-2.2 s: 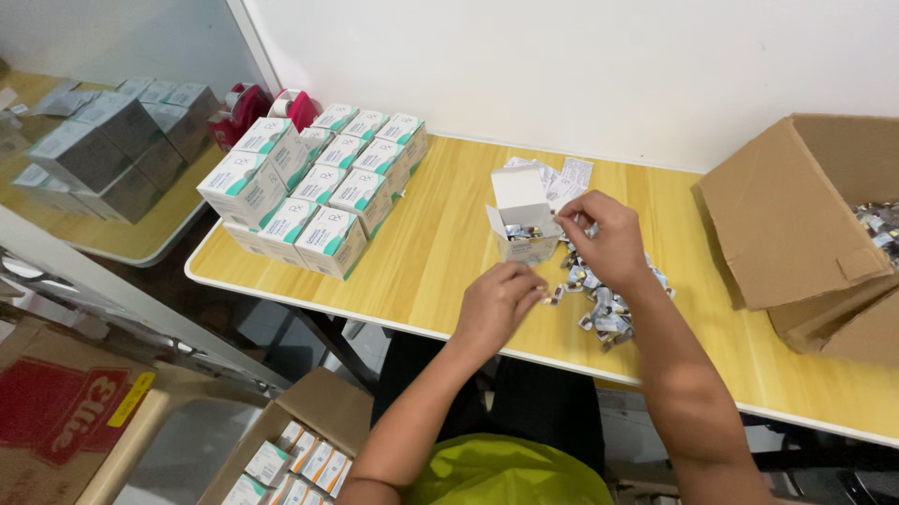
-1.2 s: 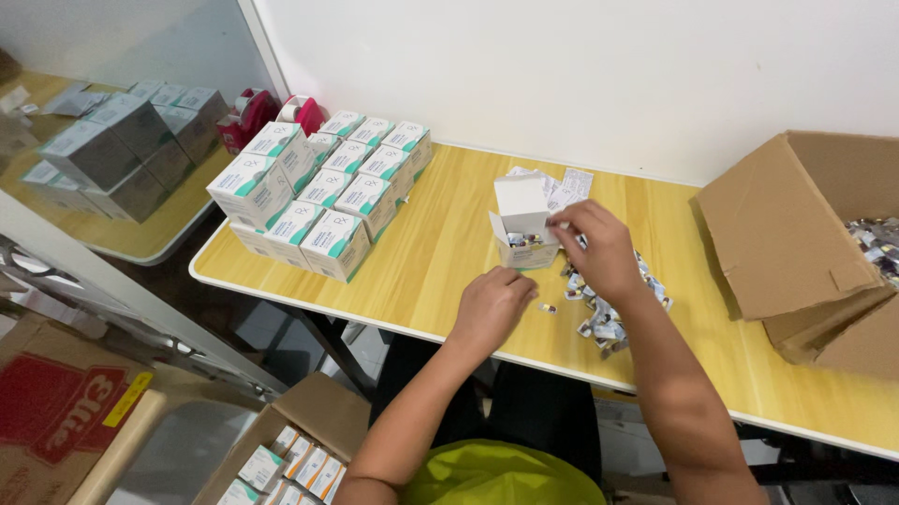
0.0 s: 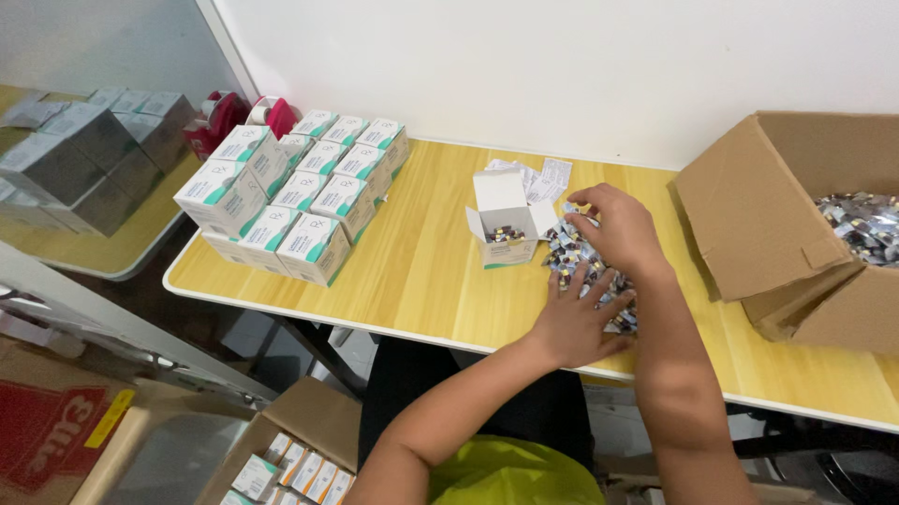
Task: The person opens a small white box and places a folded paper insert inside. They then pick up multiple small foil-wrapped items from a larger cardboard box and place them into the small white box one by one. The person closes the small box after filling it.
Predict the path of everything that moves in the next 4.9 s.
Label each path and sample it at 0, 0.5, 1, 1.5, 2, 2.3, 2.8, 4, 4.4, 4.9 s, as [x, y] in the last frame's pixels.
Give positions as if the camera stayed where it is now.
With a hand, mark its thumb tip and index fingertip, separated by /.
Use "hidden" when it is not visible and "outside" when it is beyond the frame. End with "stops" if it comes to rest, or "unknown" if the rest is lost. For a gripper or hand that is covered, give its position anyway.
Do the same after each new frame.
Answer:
pile of foil packets: [587, 271] [573, 259] [539, 260] stops
left hand: [630, 342]/[632, 291] [537, 309]/[550, 280] [494, 312]/[485, 289] [474, 297]/[473, 288] [491, 276]/[487, 263] [498, 287]/[490, 283] [477, 250]/[475, 243] [474, 279]/[467, 264] [470, 280]/[462, 276] [491, 252]/[484, 243]
right hand: [571, 218]/[574, 201] [570, 215]/[567, 207] [526, 296]/[529, 286] [530, 295]/[521, 287] [530, 300]/[526, 294] [520, 241]/[517, 224] [527, 288]/[527, 282] [510, 207]/[504, 188] [532, 204]/[512, 193] [542, 276]/[545, 268]

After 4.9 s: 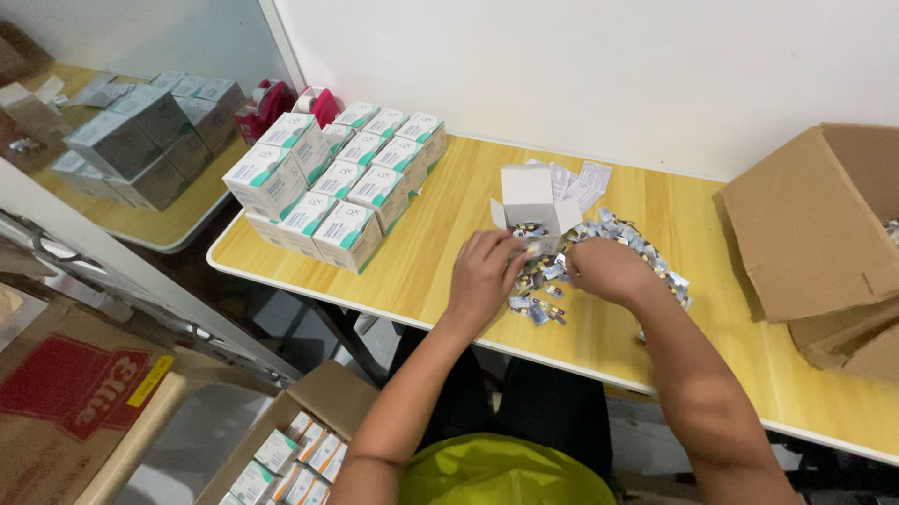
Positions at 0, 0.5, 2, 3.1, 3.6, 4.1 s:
left hand: [525, 254]/[519, 244] [512, 277]/[503, 269] [522, 289]/[508, 284] [525, 241]/[525, 232] [531, 283]/[523, 278] [532, 279]/[524, 269]
right hand: [573, 282]/[577, 274] [549, 236]/[553, 222] [546, 227]/[548, 214] [570, 292]/[559, 288] [553, 233]/[554, 219] [556, 289]/[561, 284]

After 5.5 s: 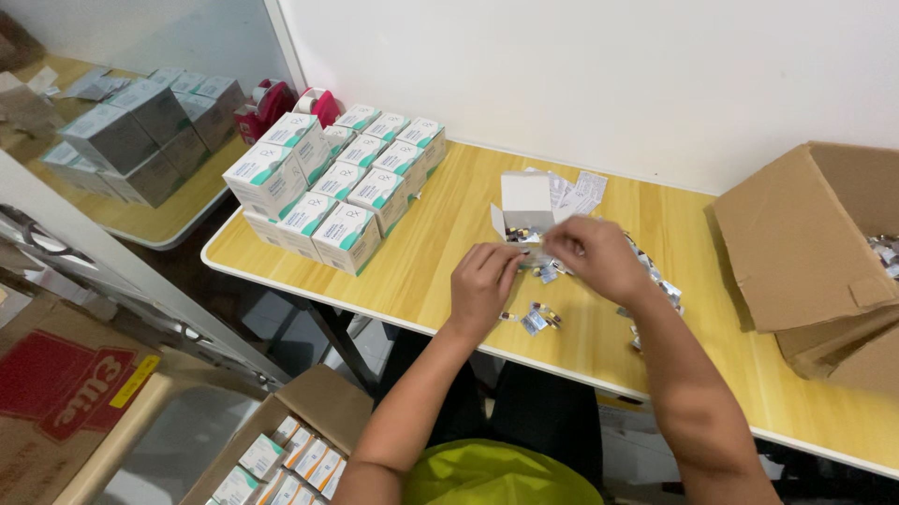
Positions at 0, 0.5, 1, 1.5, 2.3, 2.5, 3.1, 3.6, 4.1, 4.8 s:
small foil packet: [507, 317] [507, 317] [507, 317] [507, 317] hidden hidden [507, 293] hidden hidden hidden
left hand: [519, 257]/[517, 253] [520, 273]/[517, 272] [533, 266]/[529, 257] [521, 257]/[524, 235] [522, 266]/[519, 257] [535, 335]/[528, 307] [521, 305]/[511, 286] [546, 304]/[544, 290] [534, 248]/[534, 238] [548, 323]/[543, 315]
right hand: [549, 253]/[551, 244] [557, 288]/[549, 280] [548, 247]/[548, 225] [559, 285]/[568, 280] [544, 283]/[545, 278] [556, 240]/[554, 219] [542, 247]/[542, 235] [560, 318]/[569, 309] [552, 260]/[555, 249] [563, 225]/[570, 209]

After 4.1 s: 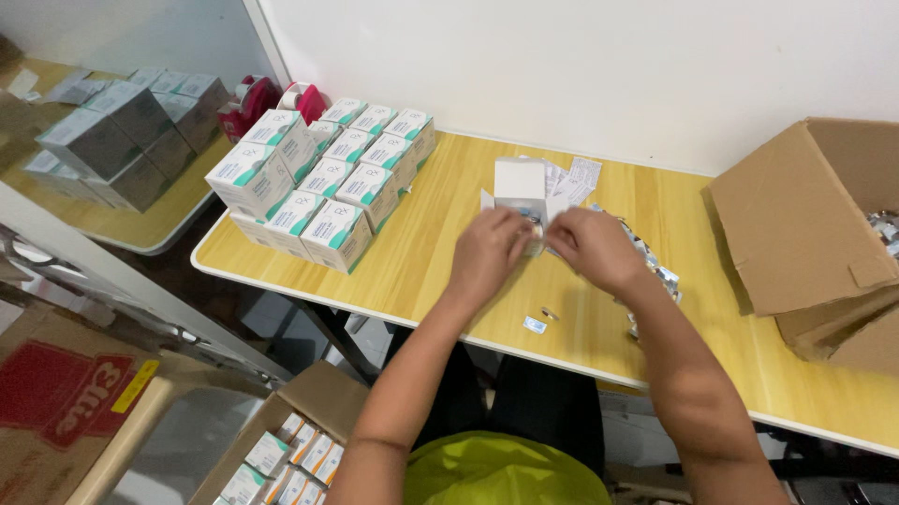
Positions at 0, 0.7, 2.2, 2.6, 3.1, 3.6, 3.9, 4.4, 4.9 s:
small foil packet: [534, 324] [545, 307] hidden hidden hidden hidden hidden hidden hidden
left hand: [527, 235]/[526, 224] [543, 310]/[538, 302] [523, 280]/[521, 259] [520, 284]/[514, 278] [521, 278]/[529, 267] [535, 238]/[536, 228] [527, 275]/[534, 265] [534, 256]/[532, 249] [546, 270]/[551, 265]
right hand: [546, 245]/[549, 234] [557, 209]/[563, 192] [565, 291]/[561, 281] [564, 229]/[563, 220] [566, 294]/[568, 287] [564, 253]/[563, 246] [561, 286]/[551, 268] [559, 250]/[565, 246] [584, 282]/[575, 274]

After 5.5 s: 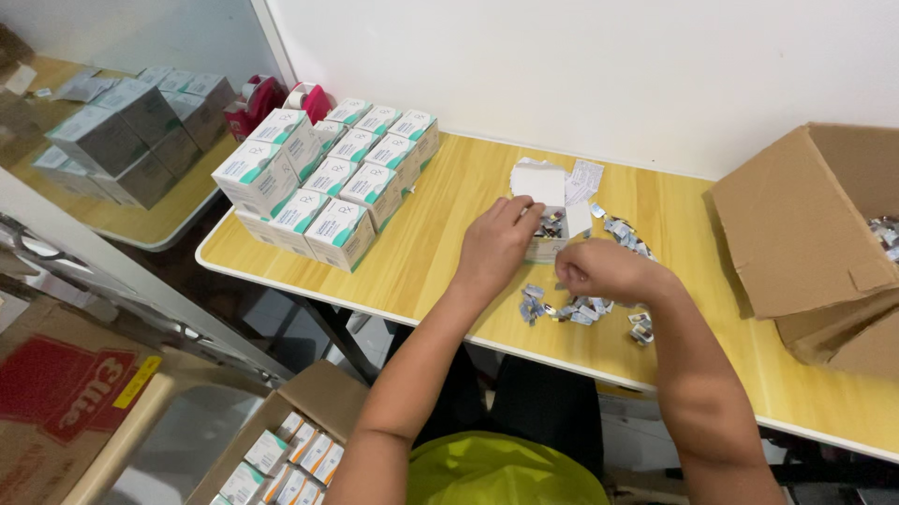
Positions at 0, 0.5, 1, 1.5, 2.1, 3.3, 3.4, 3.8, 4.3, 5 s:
small foil packet: hidden hidden hidden hidden [526, 318] [526, 318] [526, 318] [530, 317] [546, 232] hidden
left hand: [534, 230]/[538, 211] [541, 293]/[535, 288] [525, 263]/[522, 259] [508, 287]/[508, 286] [512, 225]/[522, 207] [541, 242]/[546, 220] [545, 267]/[546, 248] [533, 320]/[528, 312] [542, 245]/[542, 241] [554, 310]/[544, 303]
right hand: [570, 285]/[571, 282] [574, 280]/[568, 268] [558, 223]/[563, 210] [541, 285]/[552, 278] [535, 248]/[532, 225] [570, 267]/[567, 263] [569, 294]/[564, 286] [543, 264]/[544, 257] [586, 249]/[590, 245] [573, 291]/[573, 290]

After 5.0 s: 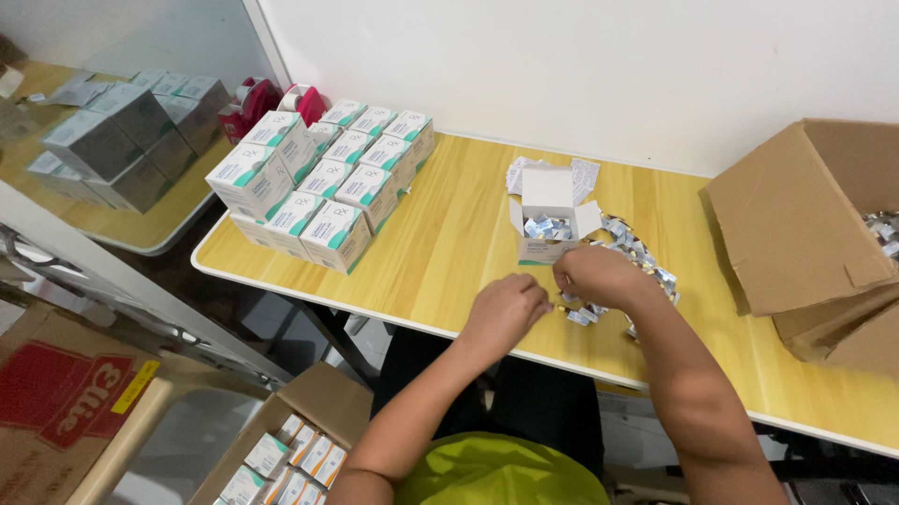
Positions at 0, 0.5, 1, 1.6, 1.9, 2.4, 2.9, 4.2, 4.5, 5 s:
pile of foil packets: [629, 264] [629, 264] [629, 264] [629, 264] [629, 264] [629, 264] [629, 264] [629, 264] [629, 264] [687, 267]
small foil packet: hidden hidden hidden hidden hidden hidden hidden [581, 302] [568, 244] hidden
left hand: [551, 310]/[542, 303] [541, 256]/[536, 246] [559, 299]/[553, 292] [575, 298]/[570, 284] [579, 321]/[571, 315] [546, 236]/[542, 211] [581, 316]/[579, 304] [578, 304]/[572, 297] [561, 247]/[558, 240] [632, 317]/[640, 282]
right hand: [571, 290]/[570, 289] [563, 249]/[563, 242] [581, 304]/[575, 287] [585, 226]/[587, 212] [606, 304]/[598, 293] [584, 256]/[591, 245] [612, 327]/[608, 316] [593, 276]/[594, 274] [604, 224]/[607, 212] [671, 336]/[695, 309]

